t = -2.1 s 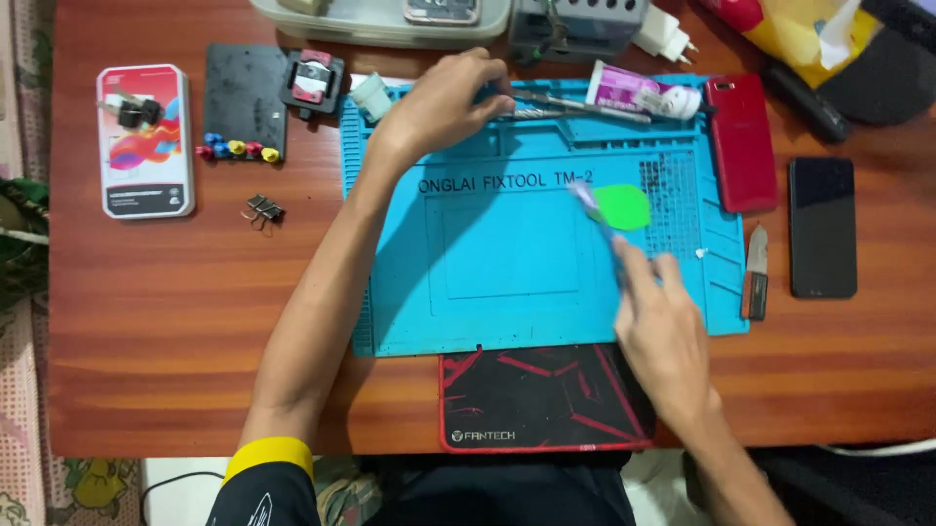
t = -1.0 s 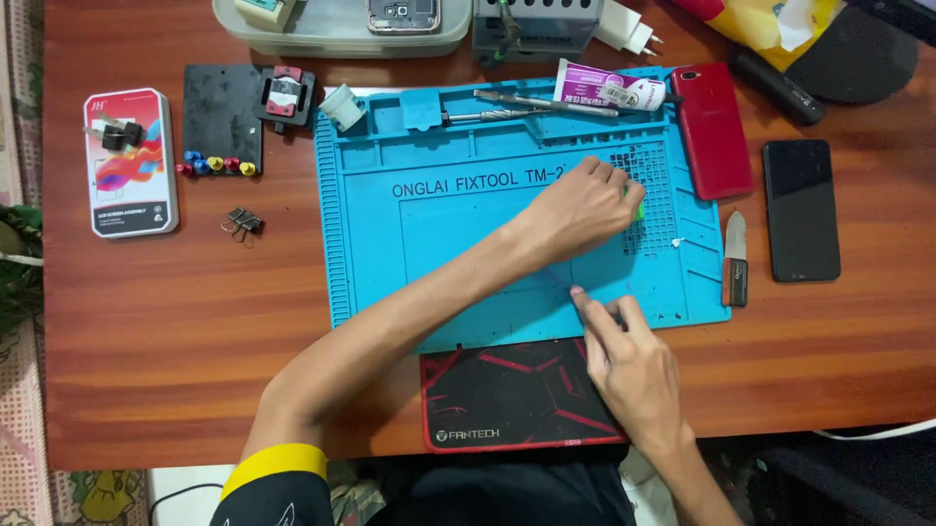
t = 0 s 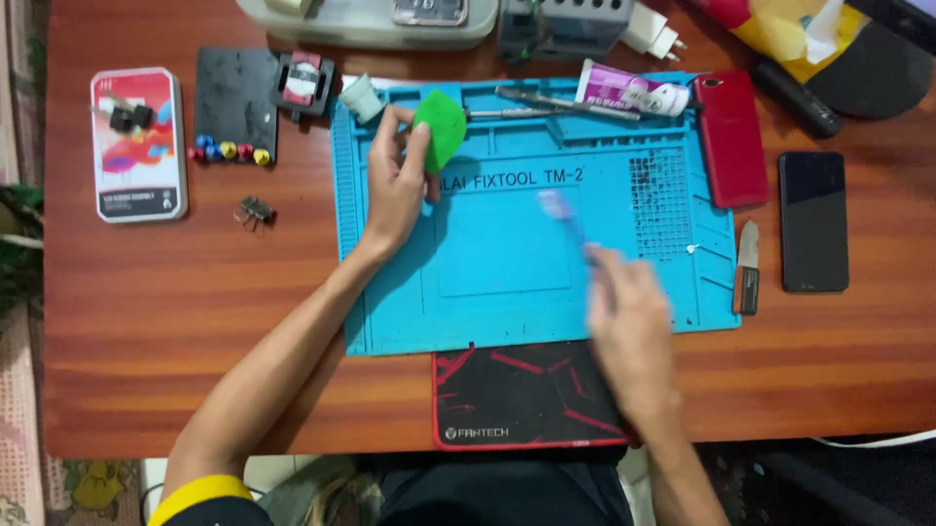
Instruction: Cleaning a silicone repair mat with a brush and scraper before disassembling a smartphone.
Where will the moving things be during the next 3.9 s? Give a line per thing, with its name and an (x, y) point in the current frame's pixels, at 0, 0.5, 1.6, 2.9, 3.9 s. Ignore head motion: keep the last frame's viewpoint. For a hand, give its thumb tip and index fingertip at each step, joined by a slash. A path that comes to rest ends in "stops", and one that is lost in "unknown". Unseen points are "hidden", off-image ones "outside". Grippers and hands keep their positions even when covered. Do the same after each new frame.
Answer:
purple-blue toothbrush: (575, 234) (626, 203) (594, 202) (646, 233) (564, 227)
green plastic scraper: (440, 129) (446, 135) (461, 141) stops
left hand: (420, 128)/(431, 130) (422, 131)/(433, 134) (434, 137)/(442, 139) stops
right hand: (600, 286)/(586, 252) (642, 250)/(632, 224) (611, 248)/(602, 224) (672, 266)/(654, 251) (586, 268)/(568, 241)

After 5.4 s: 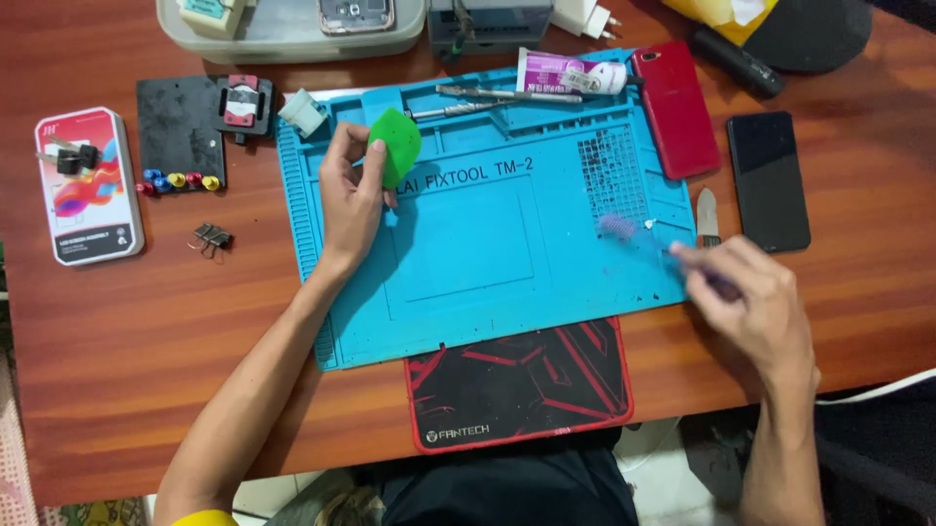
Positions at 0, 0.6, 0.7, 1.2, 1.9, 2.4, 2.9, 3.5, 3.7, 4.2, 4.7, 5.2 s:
purple-blue toothbrush: (655, 247) (647, 242) (637, 262) (646, 254) (619, 268) (558, 295) (542, 305) (440, 285) (579, 228) (632, 259) (646, 247) (693, 225)
right hand: (688, 276)/(675, 253) (677, 272)/(667, 241) (672, 289)/(659, 261) (677, 284)/(667, 255) (648, 314)/(639, 280) (595, 339)/(575, 300) (567, 347)/(556, 323) (490, 320)/(451, 293) (605, 270)/(588, 244) (661, 298)/(652, 267) (654, 296)/(654, 262) (698, 280)/(700, 245)

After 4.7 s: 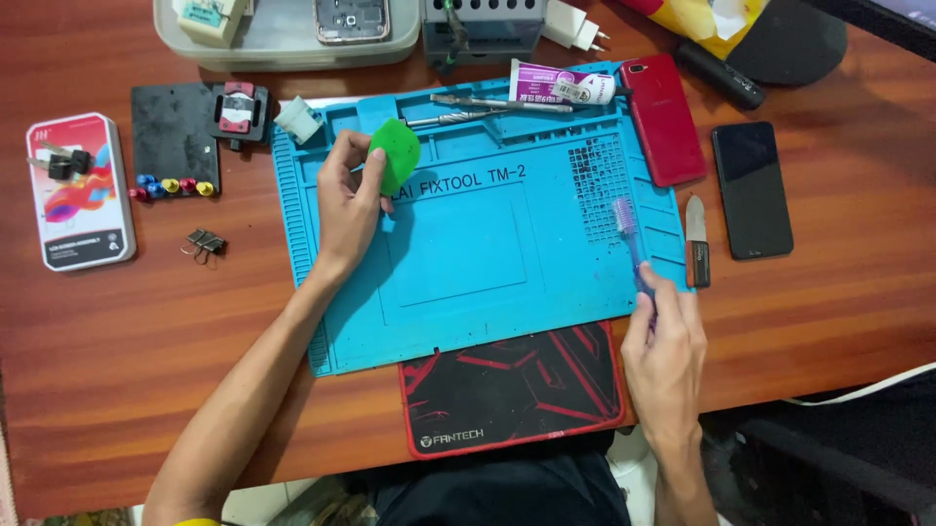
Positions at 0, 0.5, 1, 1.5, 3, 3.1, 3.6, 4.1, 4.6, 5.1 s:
purple-blue toothbrush: (636, 251) (681, 230) (671, 220) (661, 223) (611, 176) (566, 191) (520, 210) (540, 215) stops
green plastic scraper: (395, 155) (395, 154) (397, 154) (396, 156) (416, 160) (426, 169) (473, 211) stops
left hand: (381, 150)/(380, 164) (376, 151)/(385, 153) (377, 152)/(386, 153) (377, 152)/(384, 153) (403, 168)/(405, 157) (433, 195)/(435, 180) (469, 236)/(464, 212) (461, 218)/(461, 209) stops
right hand: (645, 299)/(645, 267) (687, 284)/(689, 249) (685, 266)/(681, 234) (673, 271)/(669, 238) (633, 217)/(621, 186) (590, 211)/(581, 180) (541, 214)/(547, 205) (567, 140)/(565, 125) (576, 126)/(575, 123) (617, 142)/(609, 145)

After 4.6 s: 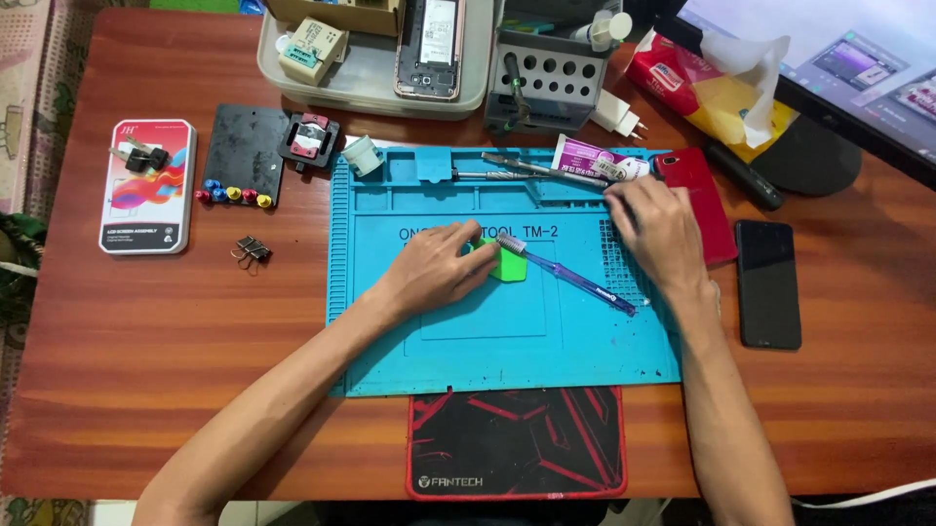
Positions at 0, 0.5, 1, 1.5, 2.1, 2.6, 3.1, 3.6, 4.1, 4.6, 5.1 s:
purple-blue toothbrush: (567, 275) (567, 275) (543, 258) (524, 243) (482, 211) stops
green plastic scraper: (507, 262) (507, 261) (509, 253) (445, 186) (453, 180) (412, 165) stops
red smartphone: (702, 202) (702, 202) (702, 202) (702, 202) (702, 202) (702, 202) (702, 202) (704, 200) (706, 221) (496, 266) (475, 257)
pry knife with black and orange handle: (712, 328) (712, 328) (712, 328) (712, 328) (712, 328) (712, 328) (712, 328) (712, 328) (712, 328) (712, 303) (712, 281)
left hand: (494, 261)/(494, 256) (490, 260)/(492, 254) (496, 268)/(504, 248) (428, 205)/(435, 200) (443, 205)/(452, 199) (444, 201)/(430, 182) (464, 244)/(439, 260) (469, 243)/(436, 259) (497, 261)/(484, 274) (500, 252)/(501, 225) (481, 249)/(486, 215)
right hand: (609, 200)/(608, 197) (646, 220)/(639, 222) (560, 276)/(562, 259) (471, 204)/(471, 201) (523, 274)/(521, 270) (533, 268)/(530, 265) (564, 252)/(568, 257) (666, 222)/(715, 181) (674, 220)/(692, 195) (661, 289)/(682, 267) (723, 302)/(723, 283)

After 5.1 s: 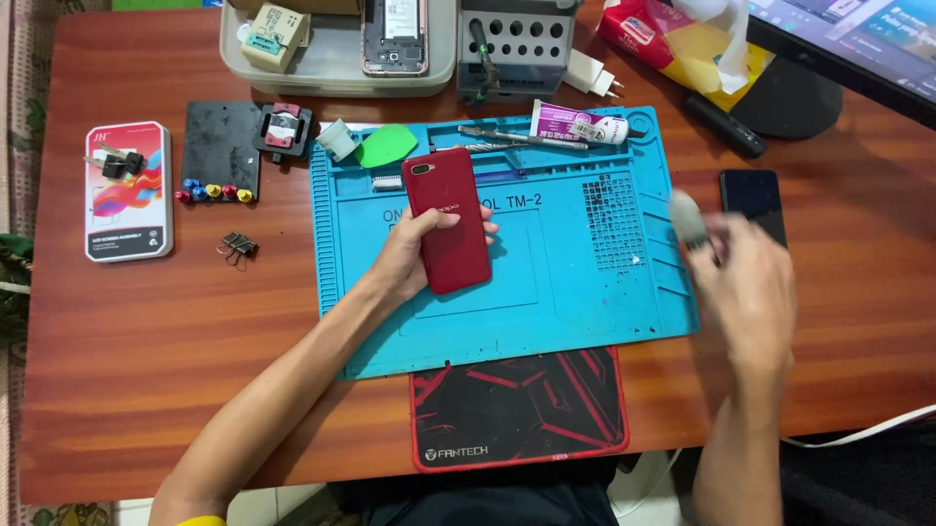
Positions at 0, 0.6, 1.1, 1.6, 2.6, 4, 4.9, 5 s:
red smartphone: (448, 221) (442, 239) (474, 213) (471, 214) (467, 218) stops
pry knife with black and orange handle: (693, 231) (524, 130) (549, 145) (553, 130) (544, 150) (528, 144) (505, 175) (503, 178)
left hand: (462, 220)/(465, 187) (433, 185)/(455, 166) (452, 155)/(490, 148) (441, 156)/(490, 150) (417, 158)/(487, 155) (413, 150)/(489, 157) (403, 155)/(472, 155) (398, 154)/(468, 150)
right hand: (707, 251)/(706, 233) (518, 136)/(526, 132) (534, 149)/(528, 140) (501, 156)/(505, 145) (500, 164)/(510, 164) (482, 171)/(484, 160) (492, 216)/(523, 242) (481, 217)/(500, 245)

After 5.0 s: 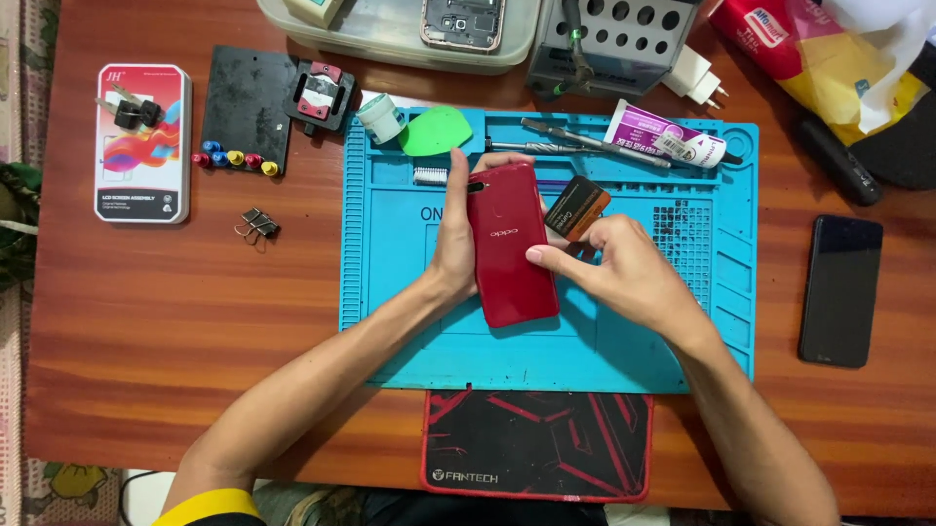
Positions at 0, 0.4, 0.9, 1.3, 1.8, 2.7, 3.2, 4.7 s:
red smartphone: (512, 245) (510, 247) (515, 239) (529, 233) (530, 247) (505, 301) (511, 309) (535, 298)
pry knife with black and orange handle: (573, 212) (568, 222) (490, 278) (506, 253) (619, 244) (623, 230) stops
red phone back cover: hidden hidden (481, 254) (491, 268) (488, 269) (471, 269) (474, 274) (478, 264)
left hand: (449, 157)/(531, 158) (446, 159)/(529, 160) (455, 162)/(522, 162) (470, 186)/(527, 166) (490, 191)/(527, 165) (517, 189)/(585, 174) (520, 196)/(590, 180) (545, 233)/(559, 219)
right hand: (535, 247)/(552, 280) (524, 270)/(552, 294) (467, 322)/(498, 264) (493, 291)/(500, 280) (628, 298)/(638, 290) (543, 251)/(528, 249) (547, 261)/(525, 256) (578, 264)/(565, 227)

